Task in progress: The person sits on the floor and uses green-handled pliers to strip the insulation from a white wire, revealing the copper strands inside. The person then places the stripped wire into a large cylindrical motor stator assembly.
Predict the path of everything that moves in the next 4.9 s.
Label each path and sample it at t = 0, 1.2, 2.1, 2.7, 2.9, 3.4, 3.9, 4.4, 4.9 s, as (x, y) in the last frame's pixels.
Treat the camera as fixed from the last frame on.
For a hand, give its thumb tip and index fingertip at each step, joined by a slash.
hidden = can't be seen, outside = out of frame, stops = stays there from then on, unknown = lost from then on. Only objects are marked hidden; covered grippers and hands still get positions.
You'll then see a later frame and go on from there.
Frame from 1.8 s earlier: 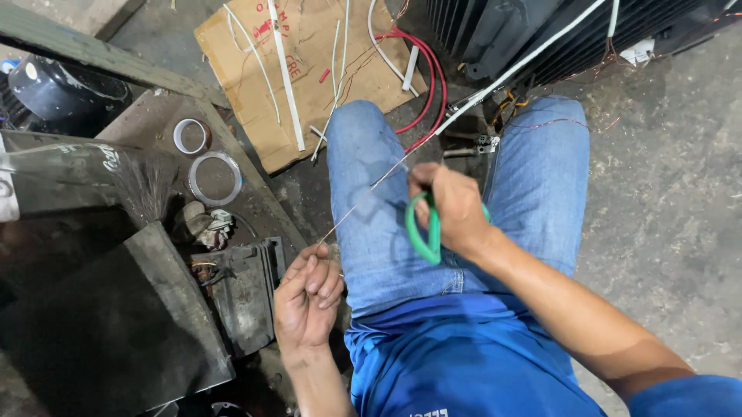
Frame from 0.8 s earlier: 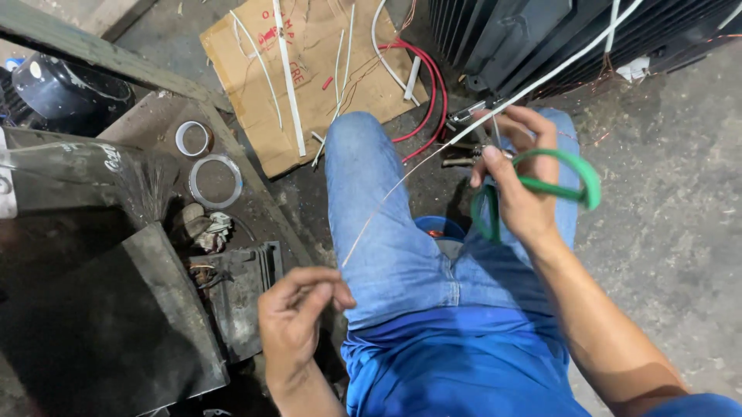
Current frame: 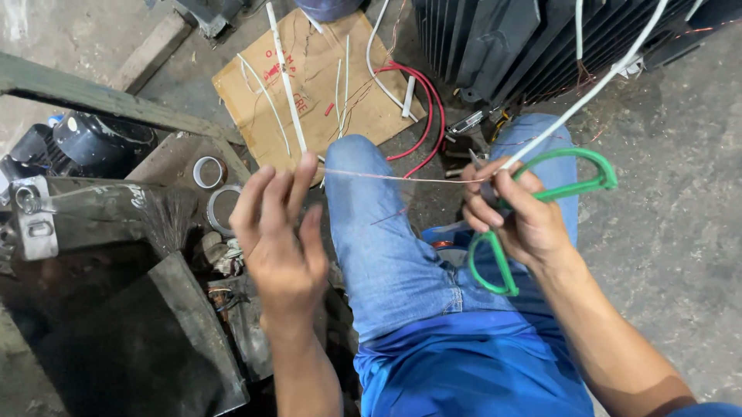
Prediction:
green-handled scissors: (522, 206) (471, 242) (494, 222) (565, 193) (540, 194) (557, 198) (462, 285) (491, 248) (482, 259)
long white-sleeved copper wire: (562, 118) (533, 110) (551, 114) (545, 99) (548, 96) (582, 113) (560, 124) (548, 130) (555, 125)
left hand: (315, 211)/(286, 174) (386, 279)/(382, 271) (389, 280)/(384, 271) (380, 290)/(365, 240) (372, 272)/(376, 255) (334, 225)/(358, 192) (383, 274)/(395, 264) (388, 281)/(402, 276) (386, 279)/(400, 270)
right hand: (503, 175)/(482, 178) (454, 225)/(453, 207) (486, 213)/(492, 192) (535, 157)/(566, 124) (510, 154)/(530, 125) (518, 173)/(517, 142) (427, 266)/(429, 258) (470, 224)/(472, 206) (452, 229)/(457, 223)

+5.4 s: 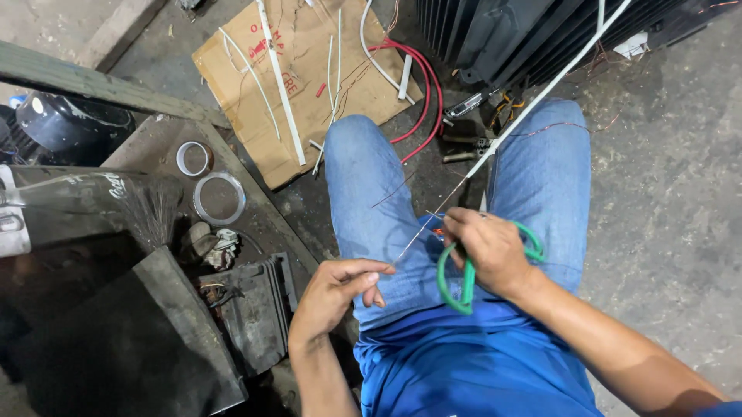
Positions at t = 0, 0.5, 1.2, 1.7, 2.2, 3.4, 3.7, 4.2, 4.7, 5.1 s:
green-handled scissors: (478, 257) (493, 238) (558, 199) (539, 197) (469, 277) (490, 246) (504, 237) (532, 203) (465, 270) (468, 240)
long white-sleeved copper wire: (538, 98) (538, 99) (553, 93) (566, 104) (551, 97) (540, 104) (543, 107) (560, 102) (546, 98) (528, 103)
left hand: (375, 279)/(391, 266) (380, 286)/(394, 277) (368, 312)/(405, 271) (389, 213)/(376, 183) (414, 257)/(421, 248) (411, 269)/(421, 248) (409, 270)/(417, 253) (420, 286)/(416, 255) (399, 240)/(407, 233) (402, 246)/(408, 248)
right hand: (441, 235)/(443, 221) (469, 217)/(471, 199) (516, 178)/(541, 127) (496, 179)/(491, 144) (428, 264)/(430, 246) (466, 224)/(465, 206) (483, 202)/(485, 195) (493, 183)/(494, 162) (427, 244)/(431, 234) (453, 205)/(459, 200)

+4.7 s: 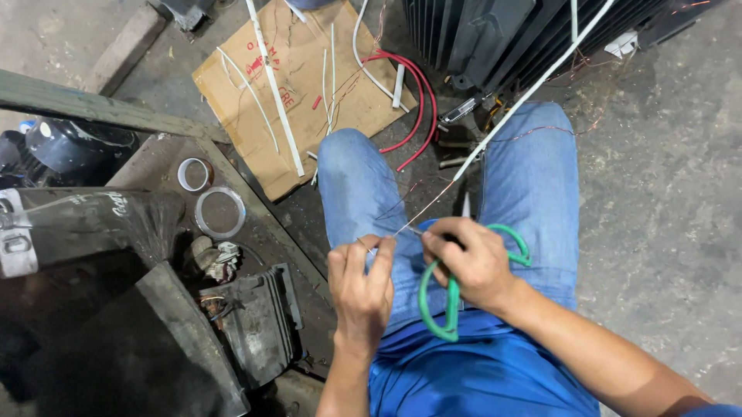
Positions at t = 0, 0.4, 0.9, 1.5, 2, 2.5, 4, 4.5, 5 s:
green-handled scissors: (458, 272) (460, 242) (463, 241) (500, 238) (485, 256) (471, 233) (516, 220) (516, 217) (506, 218)
long white-sleeved copper wire: (524, 98) (507, 104) (515, 103) (517, 112) (519, 109) (512, 109) (546, 99) (558, 104) (544, 96)
left hand: (389, 246)/(397, 239) (393, 251)/(399, 253) (400, 256)/(397, 253) (402, 263)/(398, 276) (389, 256)/(385, 240) (401, 267)/(402, 262) (339, 330)/(361, 323) (265, 264)/(255, 237) (440, 230)/(453, 228)
right hand: (419, 248)/(423, 238) (443, 207)/(449, 202) (446, 212)/(452, 201) (472, 233)/(470, 210) (460, 215)/(467, 210) (453, 202)/(457, 193) (477, 198)/(492, 152) (474, 192)/(474, 176) (456, 204)/(464, 170)

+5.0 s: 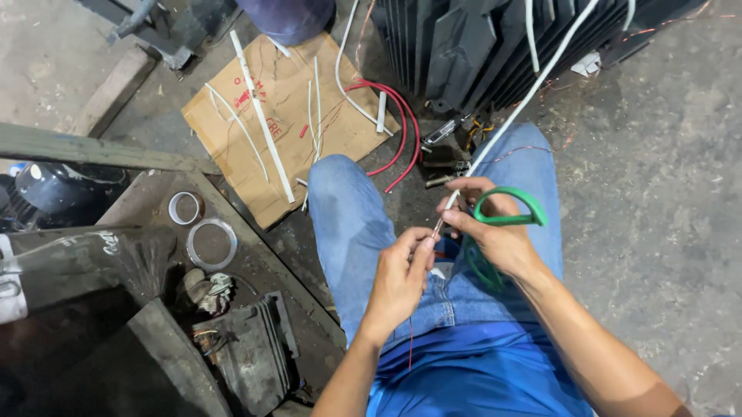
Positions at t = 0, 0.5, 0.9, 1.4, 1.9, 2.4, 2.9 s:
green-handled scissors: (489, 226) (495, 240) (533, 292) (497, 311) (507, 299) stops
long white-sleeved copper wire: (516, 112) (540, 99) (569, 67) (597, 76) (686, 44) outside outside
left hand: (428, 240)/(441, 238) (434, 258)/(443, 257) (423, 177)/(435, 166) (439, 165)/(443, 162) (448, 135)/(490, 109) (516, 100)/(529, 97) (578, 118)/(607, 83)
right hand: (442, 215)/(447, 183) (454, 229)/(471, 185) (542, 278)/(555, 220) (514, 336)/(512, 277) (636, 222)/(632, 176) (572, 83)/(566, 94) outside

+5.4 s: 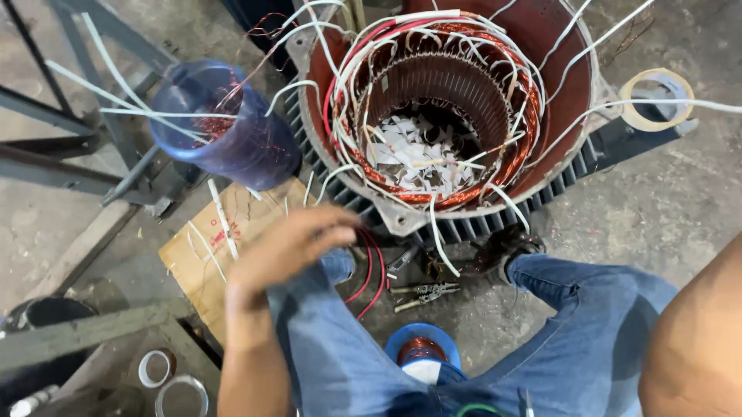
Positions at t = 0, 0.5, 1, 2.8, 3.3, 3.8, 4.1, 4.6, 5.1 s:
long white-sleeved copper wire: hidden hidden (626, 153) hidden hidden hidden hidden (508, 183) (508, 183)
left hand: (351, 235)/(358, 224) (285, 64)/(295, 69) (289, 64)/(300, 75) (322, 107)/(322, 96) (302, 130)/(302, 122) (297, 101)/(302, 107) (279, 94)/(283, 96) (290, 108)/(290, 113) (291, 105)/(290, 109)

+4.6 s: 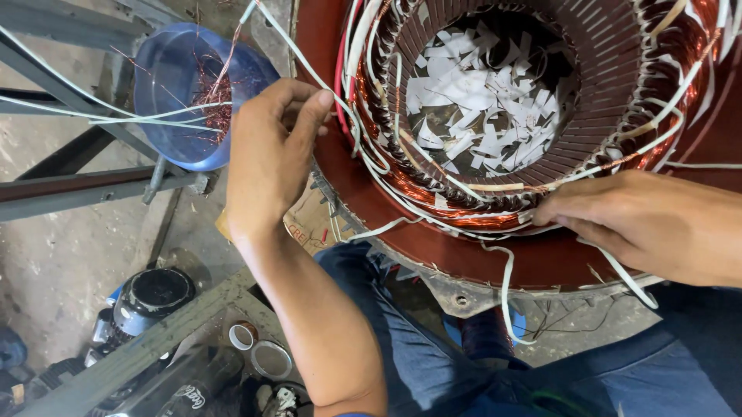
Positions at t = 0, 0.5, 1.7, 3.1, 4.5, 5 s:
left hand: (330, 99)/(330, 103) (331, 97)/(330, 99) (440, 136)/(446, 114) (452, 203)/(481, 182) (515, 173)/(507, 181) (533, 198)/(510, 193)
right hand: (585, 229)/(541, 219) (582, 229)/(548, 223) (598, 210)/(507, 178) (617, 260)/(567, 231) outside/(696, 115) outside/(666, 155)

